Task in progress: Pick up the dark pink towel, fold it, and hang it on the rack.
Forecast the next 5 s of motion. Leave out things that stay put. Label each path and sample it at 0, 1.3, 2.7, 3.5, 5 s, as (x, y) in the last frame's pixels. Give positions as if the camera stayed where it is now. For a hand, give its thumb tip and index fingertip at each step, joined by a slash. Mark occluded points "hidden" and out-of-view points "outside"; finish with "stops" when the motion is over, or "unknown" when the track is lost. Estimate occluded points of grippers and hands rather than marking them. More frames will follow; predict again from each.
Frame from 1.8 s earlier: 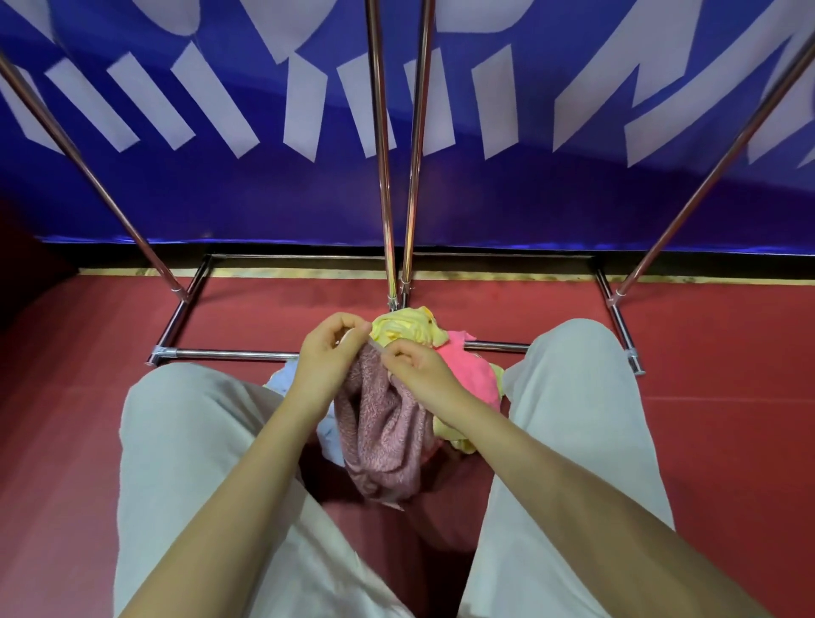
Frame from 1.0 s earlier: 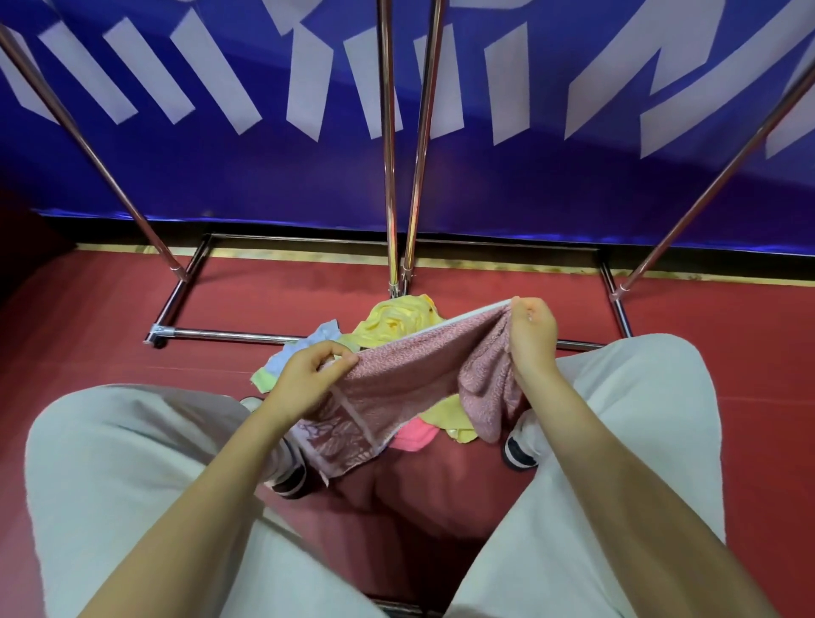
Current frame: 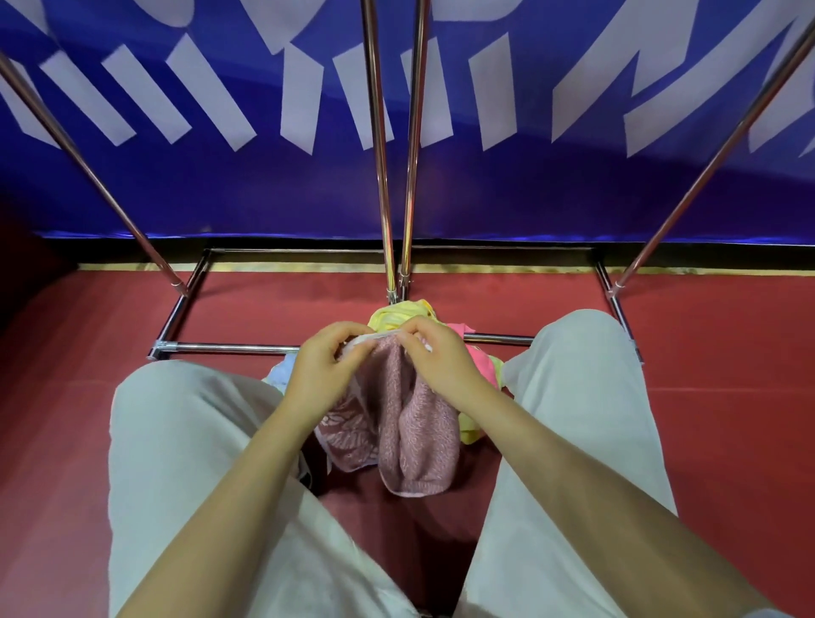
dark pink patterned towel: (397, 414) (394, 388) (410, 401) (417, 388) (339, 414)
left hand: (370, 339)/(377, 339) (369, 327)/(385, 315) (378, 339)/(399, 336) (398, 331)/(417, 329) (243, 343)/(265, 341)
right hand: (399, 333)/(396, 342) (415, 321)/(405, 314) (413, 320)/(412, 322) (416, 323)/(409, 321) (422, 406)/(433, 404)

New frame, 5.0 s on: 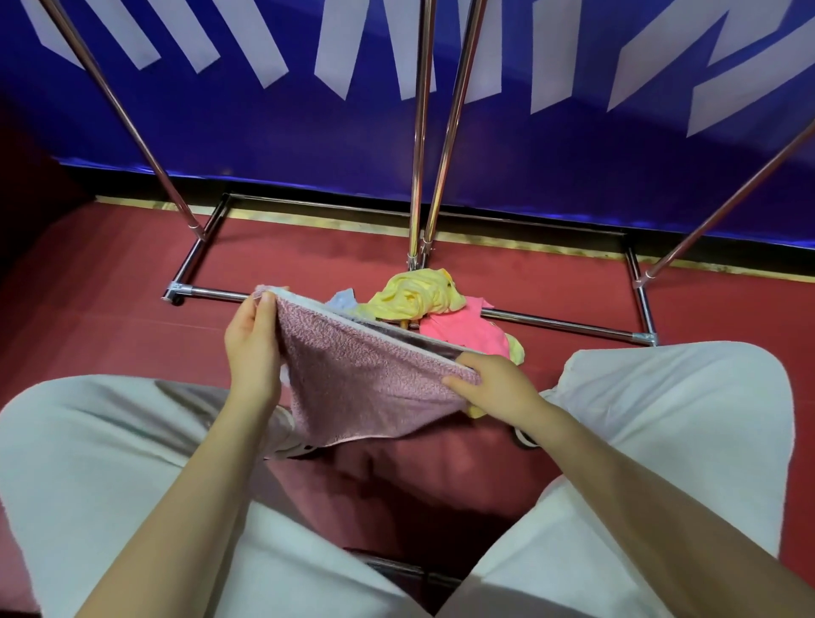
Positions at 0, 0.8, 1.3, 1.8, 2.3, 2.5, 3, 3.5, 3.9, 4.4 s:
dark pink patterned towel: (359, 376) (379, 380) (368, 372) (375, 354) (389, 356) (407, 347) (431, 333) (443, 335) (446, 318) (430, 343)
left hand: (268, 293)/(291, 293) (282, 298)/(294, 290) (270, 284)/(285, 297) (277, 278)/(288, 296) (261, 286)/(272, 283) (276, 287)/(294, 287) (300, 271)/(318, 273) (312, 253)/(314, 263) (326, 270)/(335, 279) (298, 267)/(312, 279)
right hand: (443, 377)/(454, 377) (479, 366)/(493, 356) (477, 357)/(486, 347) (487, 347)/(496, 348) (497, 318)/(506, 321) (515, 299)/(524, 299) (543, 278)/(551, 280) (577, 264)/(584, 284) (584, 257)/(586, 279) (550, 265)/(557, 279)

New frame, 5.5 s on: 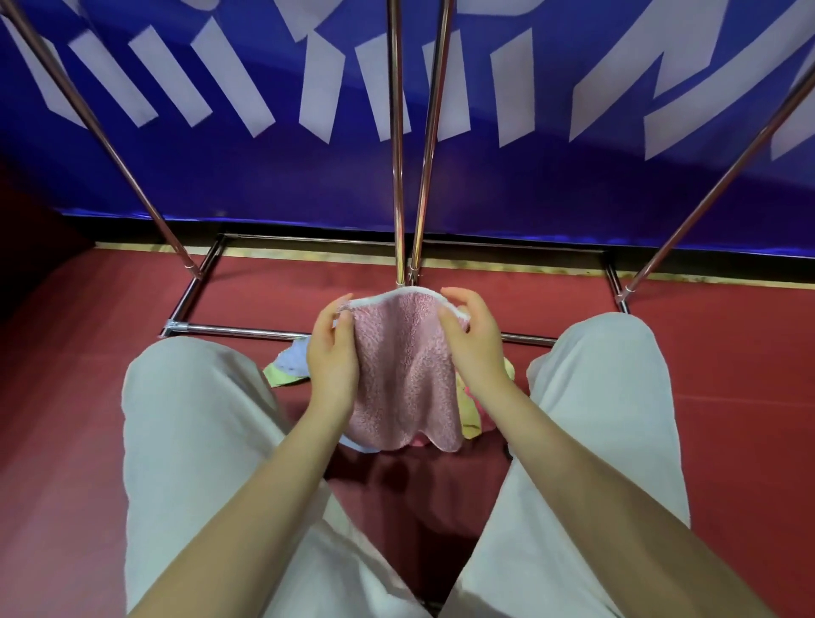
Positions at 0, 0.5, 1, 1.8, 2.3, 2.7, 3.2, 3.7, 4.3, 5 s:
dark pink patterned towel: (401, 370) (410, 386) (400, 374) (419, 398) (395, 368) (409, 384) (392, 349) (420, 363) (420, 388) (367, 367)
left hand: (343, 314)/(352, 297) (375, 318)/(384, 297) (376, 312)/(391, 297) (402, 322)/(416, 310) (361, 306)/(376, 298) (360, 306)/(370, 295) (339, 293)/(356, 282) (363, 307)/(372, 302) (409, 317)/(421, 318) (306, 282)/(324, 275)
right hand: (443, 309)/(441, 293) (404, 307)/(396, 303) (407, 308)/(407, 310) (414, 318)/(421, 318) (428, 338)/(430, 340) (438, 324)/(446, 317) (438, 318)/(447, 316) (442, 299)/(431, 304) (432, 312)/(419, 310) (414, 408)/(415, 403)

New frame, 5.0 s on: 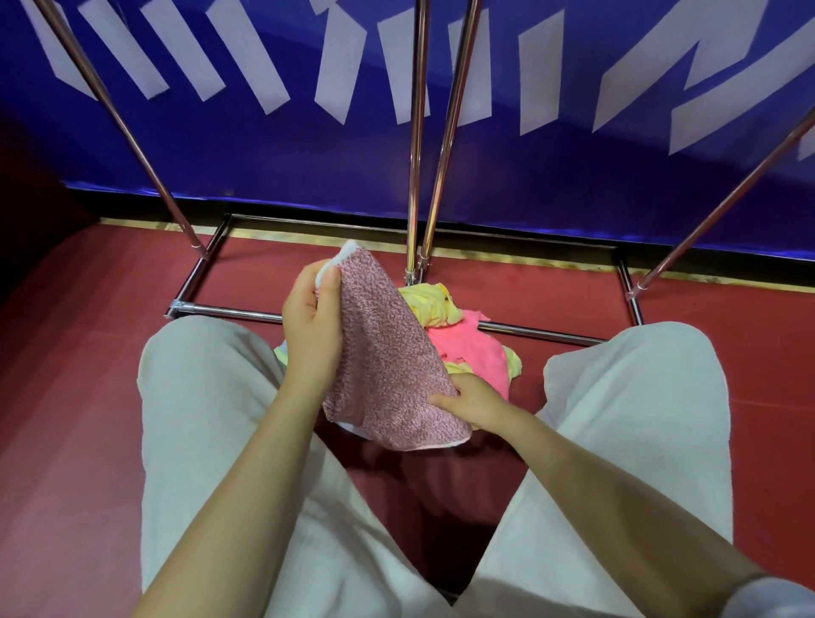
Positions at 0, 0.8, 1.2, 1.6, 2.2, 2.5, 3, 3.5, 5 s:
dark pink patterned towel: (385, 357) (454, 370) (445, 349) (402, 360) (408, 362) (419, 382) (424, 344) (432, 364) (334, 321)
left hand: (329, 267)/(349, 260) (435, 343)/(405, 351) (396, 307)/(397, 316) (366, 286)/(374, 291) (356, 291)/(366, 311) (373, 300)/(386, 316) (391, 294)/(413, 297) (389, 291)/(416, 298) (208, 290)/(223, 279)
right hand: (427, 399)/(428, 394) (470, 301)/(461, 302) (504, 292)/(500, 298) (427, 326)/(450, 324) (432, 306)/(432, 310) (446, 306)/(444, 327) (425, 293)/(415, 313) (417, 296)/(433, 286) (439, 345)/(434, 334)

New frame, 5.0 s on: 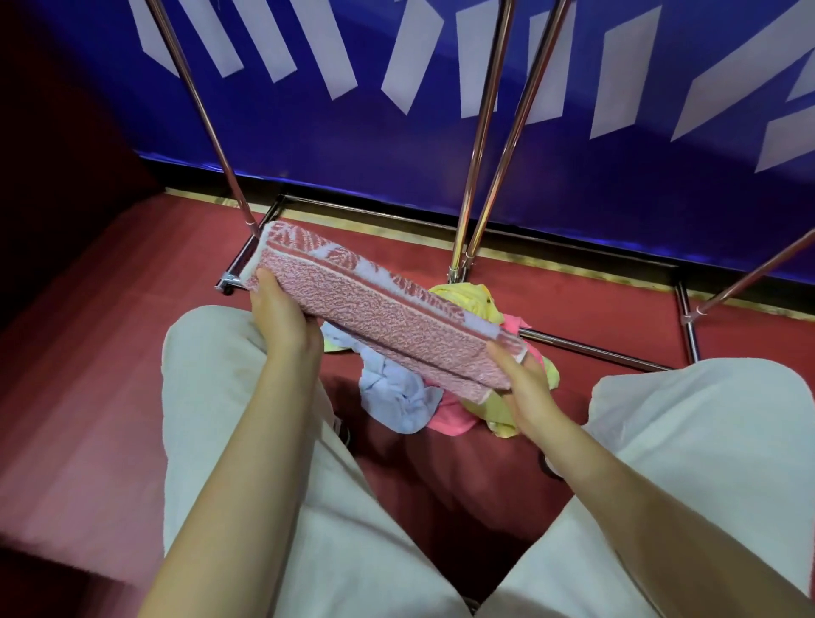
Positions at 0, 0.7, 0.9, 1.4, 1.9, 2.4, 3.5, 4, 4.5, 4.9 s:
dark pink patterned towel: (385, 312) (393, 311) (410, 301) (406, 273) (451, 274) (458, 299) (462, 332) (455, 337) (462, 341) (476, 278)
left hand: (270, 268)/(284, 259) (327, 240)/(361, 229) (366, 236)/(398, 231) (336, 172)/(354, 174) (371, 212)/(400, 218) (424, 248)/(454, 252) (344, 296)/(351, 291) (350, 319)/(346, 300) (448, 302)/(452, 286) (439, 270)/(427, 271)
right hand: (486, 348)/(482, 336) (468, 395)/(452, 386) (441, 402)/(433, 371) (448, 355)/(450, 333) (482, 306)/(487, 288) (483, 314)/(477, 305) (574, 366)/(570, 357) (543, 399)/(548, 412) (487, 364)/(508, 330) (520, 267)/(522, 264)

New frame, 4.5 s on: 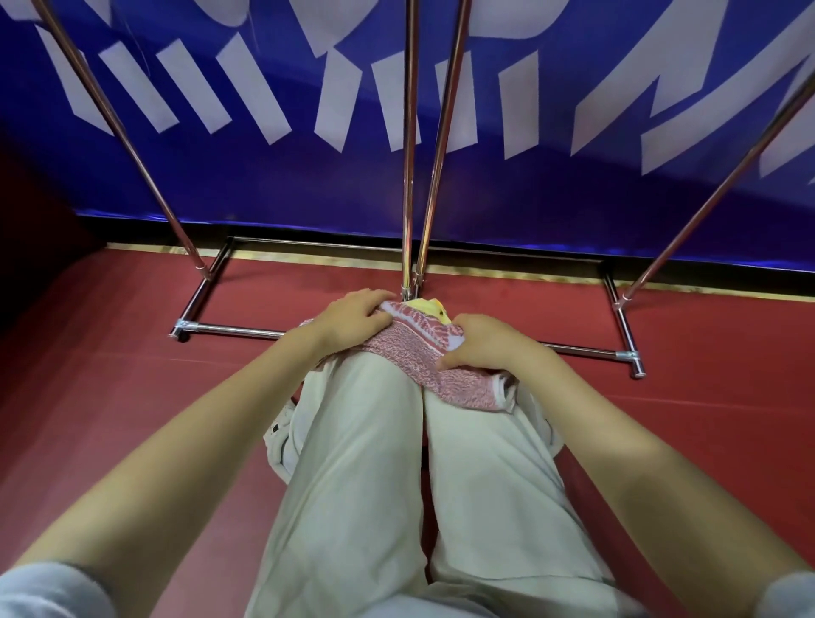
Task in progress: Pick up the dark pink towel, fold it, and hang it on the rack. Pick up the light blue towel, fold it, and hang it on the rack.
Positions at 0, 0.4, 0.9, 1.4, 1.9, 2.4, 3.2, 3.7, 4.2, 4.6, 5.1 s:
dark pink patterned towel: (410, 347) (411, 288) (367, 59) outside outside outside outside outside outside outside hidden
left hand: (392, 313)/(395, 299) (377, 285)/(367, 288) outside outside outside outside outside outside outside (378, 296)/(387, 298) (360, 366)/(364, 365)
right hand: (433, 364)/(449, 331) (445, 273)/(446, 271) (414, 23)/(414, 32) outside outside outside outside outside outside (451, 347)/(446, 349) (414, 392)/(412, 396)

